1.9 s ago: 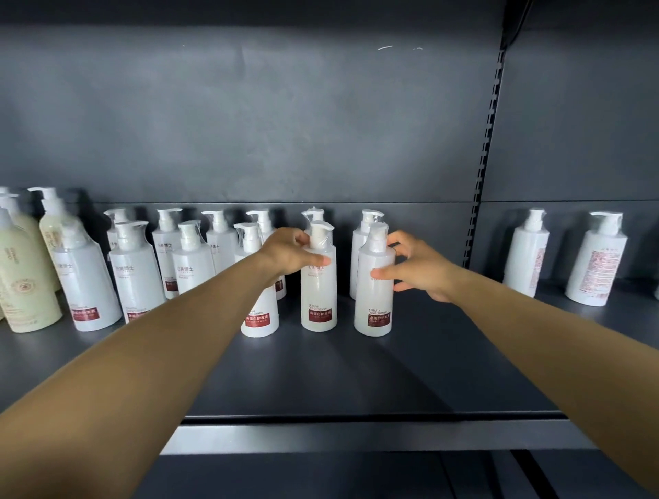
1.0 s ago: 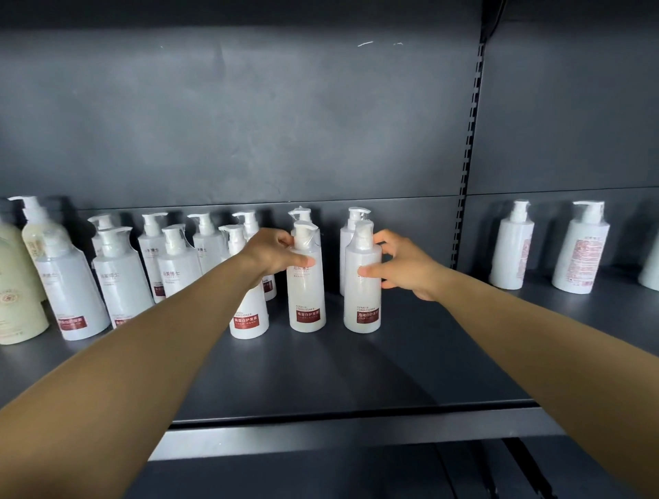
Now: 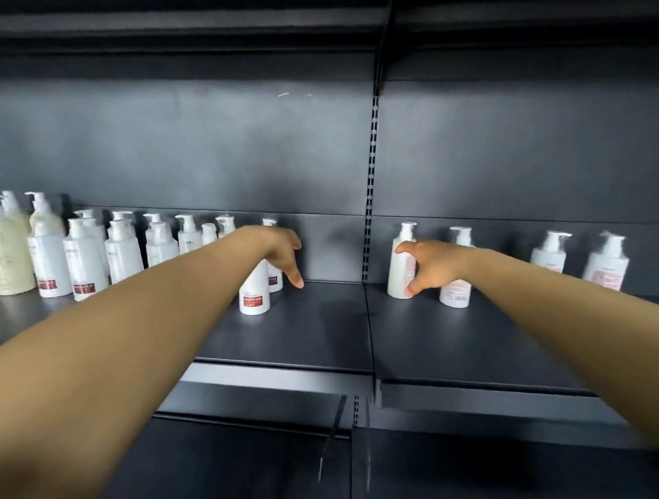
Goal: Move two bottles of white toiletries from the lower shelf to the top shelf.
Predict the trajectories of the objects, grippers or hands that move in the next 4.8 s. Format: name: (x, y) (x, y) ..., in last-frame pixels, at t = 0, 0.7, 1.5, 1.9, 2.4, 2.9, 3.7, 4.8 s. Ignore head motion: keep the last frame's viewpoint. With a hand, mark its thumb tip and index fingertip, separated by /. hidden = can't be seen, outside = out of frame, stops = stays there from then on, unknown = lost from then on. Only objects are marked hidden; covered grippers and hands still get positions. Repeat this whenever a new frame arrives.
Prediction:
white pump bottle with red label: (402, 268) (402, 268) (403, 267) (399, 267) (324, 263) (315, 271) (308, 270) (307, 264)
white pump bottle with red label: (457, 276) (457, 276) (457, 273) (456, 272) (375, 265) (350, 276) (348, 275) (345, 265)
left hand: (303, 283)/(297, 242) (387, 276)/(379, 241) (407, 263)/(397, 245) (407, 263)/(399, 243) (335, 259)/(323, 240) (318, 265)/(315, 246) (314, 254)/(313, 244) (316, 247)/(308, 236)
right hand: (404, 293)/(394, 245) (501, 294)/(492, 250) (460, 271)/(457, 251) (457, 270)/(451, 249) (374, 262)/(373, 239) (348, 271)/(348, 249) (345, 262)/(348, 244) (340, 254)/(347, 239)

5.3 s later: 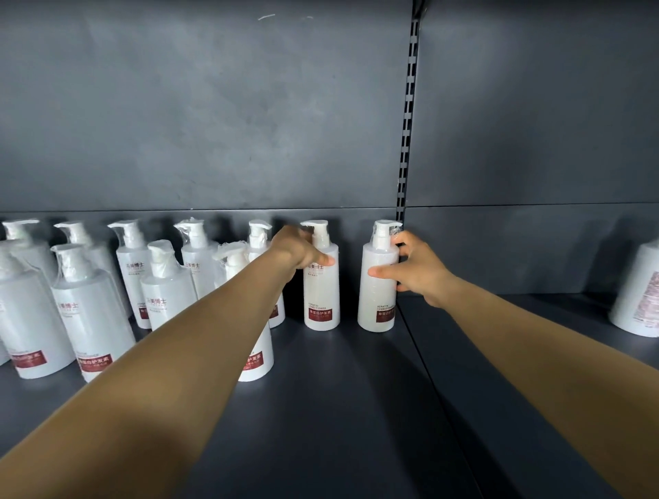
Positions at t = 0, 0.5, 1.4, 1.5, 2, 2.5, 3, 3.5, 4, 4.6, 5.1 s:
white pump bottle with red label: (321, 285) (321, 285) (320, 285) (322, 285) (321, 267) stops
white pump bottle with red label: (640, 289) (640, 289) (640, 289) (640, 289) (640, 289) (640, 289) (640, 289) (640, 289) (644, 291) (622, 289) (464, 301)
white pump bottle with red label: outside outside outside outside outside outside outside outside outside outside (537, 292)
left hand: (335, 263)/(319, 244) (334, 261)/(319, 244) (335, 260)/(316, 245) (337, 261)/(314, 248) (368, 291)/(345, 235) (495, 385)/(448, 273) (648, 342)/(586, 251) outside/(637, 246) outside/(645, 263) outside/(632, 262) (495, 295)/(478, 265)
right hand: (368, 272)/(381, 247) (378, 277)/(384, 248) (378, 274)/(382, 246) (384, 277)/(384, 239) (473, 300)/(460, 235) outside outside outside outside outside (558, 288)/(535, 240)

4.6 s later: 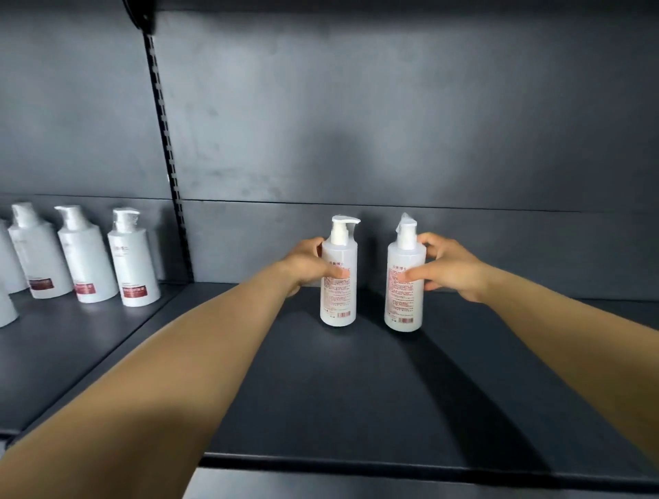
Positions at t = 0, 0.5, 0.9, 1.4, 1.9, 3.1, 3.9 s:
white pump bottle with red label: (339, 281) (132, 277) (17, 297) (17, 297) (18, 300) (18, 292) (28, 289)
white pump bottle with red label: (405, 285) (191, 274) (63, 302) (55, 303) (46, 305) (65, 296) (67, 293)
left hand: (346, 277)/(341, 256) (131, 269)/(138, 246) (8, 289)/(28, 264) (11, 284)/(13, 260) (14, 279)/(33, 248) (14, 265)/(21, 241) (24, 267)/(29, 242)
right hand: (401, 281)/(401, 250) (182, 267)/(192, 227) (52, 295)/(80, 256) (41, 290)/(85, 264) (31, 281)/(77, 253) (53, 278)/(91, 249) (56, 276)/(92, 249)

